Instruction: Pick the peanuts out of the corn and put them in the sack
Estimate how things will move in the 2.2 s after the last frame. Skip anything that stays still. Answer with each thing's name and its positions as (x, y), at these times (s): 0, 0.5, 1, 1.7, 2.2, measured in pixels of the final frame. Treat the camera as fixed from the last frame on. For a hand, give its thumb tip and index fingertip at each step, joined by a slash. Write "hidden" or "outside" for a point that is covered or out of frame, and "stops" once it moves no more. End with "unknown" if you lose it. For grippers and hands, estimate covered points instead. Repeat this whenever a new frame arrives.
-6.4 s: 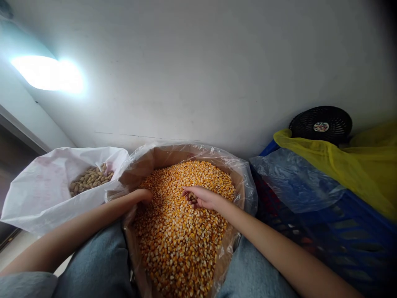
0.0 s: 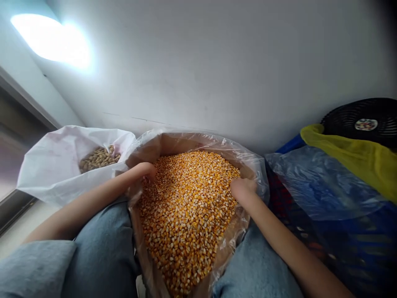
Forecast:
handful of peanuts in shells: hidden (225, 184) (227, 168) (210, 184) (212, 180)
right hand: (238, 187)/(233, 189) (215, 173)/(215, 177) (224, 162)/(219, 161) (203, 174)/(203, 178) (207, 171)/(205, 174)

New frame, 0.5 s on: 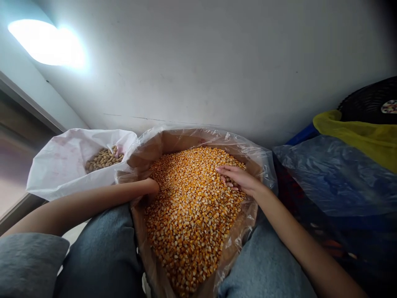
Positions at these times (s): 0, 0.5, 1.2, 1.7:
handful of peanuts in shells: (228, 180) (231, 163) (213, 180) (215, 176)
right hand: (217, 169)/(219, 173) (227, 157)/(222, 156) (205, 170)/(205, 174) (210, 168)/(207, 171)

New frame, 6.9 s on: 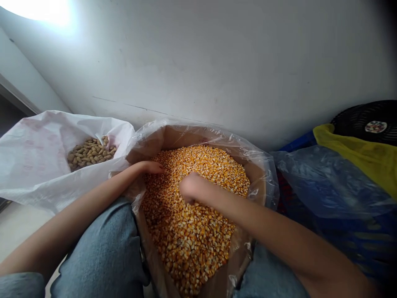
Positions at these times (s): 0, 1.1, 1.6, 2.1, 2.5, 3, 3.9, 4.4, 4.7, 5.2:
handful of peanuts in shells: hidden (215, 157) (201, 165) (200, 167) (203, 165) (199, 168) (198, 170) hidden hidden hidden
left hand: (167, 173)/(162, 177) (165, 166)/(164, 165) (188, 156)/(184, 156) (191, 167)/(187, 170) (188, 181)/(186, 179) (200, 163)/(197, 159) (200, 165)/(198, 163) (198, 174)/(197, 169) stops

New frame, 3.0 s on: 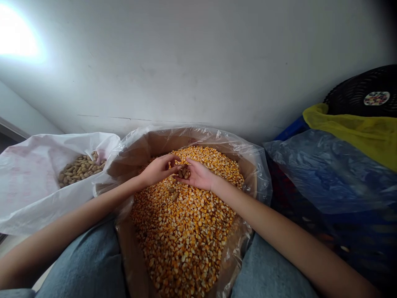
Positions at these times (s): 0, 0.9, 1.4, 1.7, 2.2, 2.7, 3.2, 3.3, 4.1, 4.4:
handful of peanuts in shells: (184, 172) (184, 175) hidden hidden hidden hidden (186, 166) (187, 165) (197, 158) (184, 175)
left hand: (181, 168)/(181, 163) (183, 170)/(183, 167) (185, 179)/(184, 174) (185, 178)/(184, 176) (185, 178)/(184, 177) (188, 177)/(187, 176) (170, 180)/(168, 177) (171, 188)/(170, 186) (177, 198)/(173, 196) (177, 163)/(179, 158)
right hand: (186, 159)/(179, 164) (182, 161)/(179, 163) (180, 162)/(177, 166) (181, 162)/(176, 166) (181, 162)/(176, 166) (180, 162)/(178, 166) (190, 157)/(181, 160) (191, 156)/(182, 159) (198, 151)/(193, 150) (184, 160)/(179, 164)

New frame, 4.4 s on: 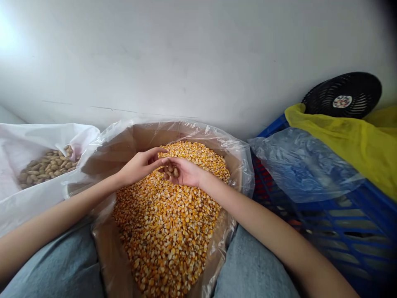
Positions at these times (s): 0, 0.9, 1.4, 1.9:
handful of peanuts in shells: (172, 172) (213, 144) (196, 158) (197, 154)
left hand: (164, 159)/(166, 154) (171, 152)/(170, 149) (161, 151)/(158, 145) (164, 164)/(165, 162)
right hand: (171, 157)/(166, 160) (214, 136)/(213, 138) (189, 146)/(190, 150) (191, 144)/(193, 147)

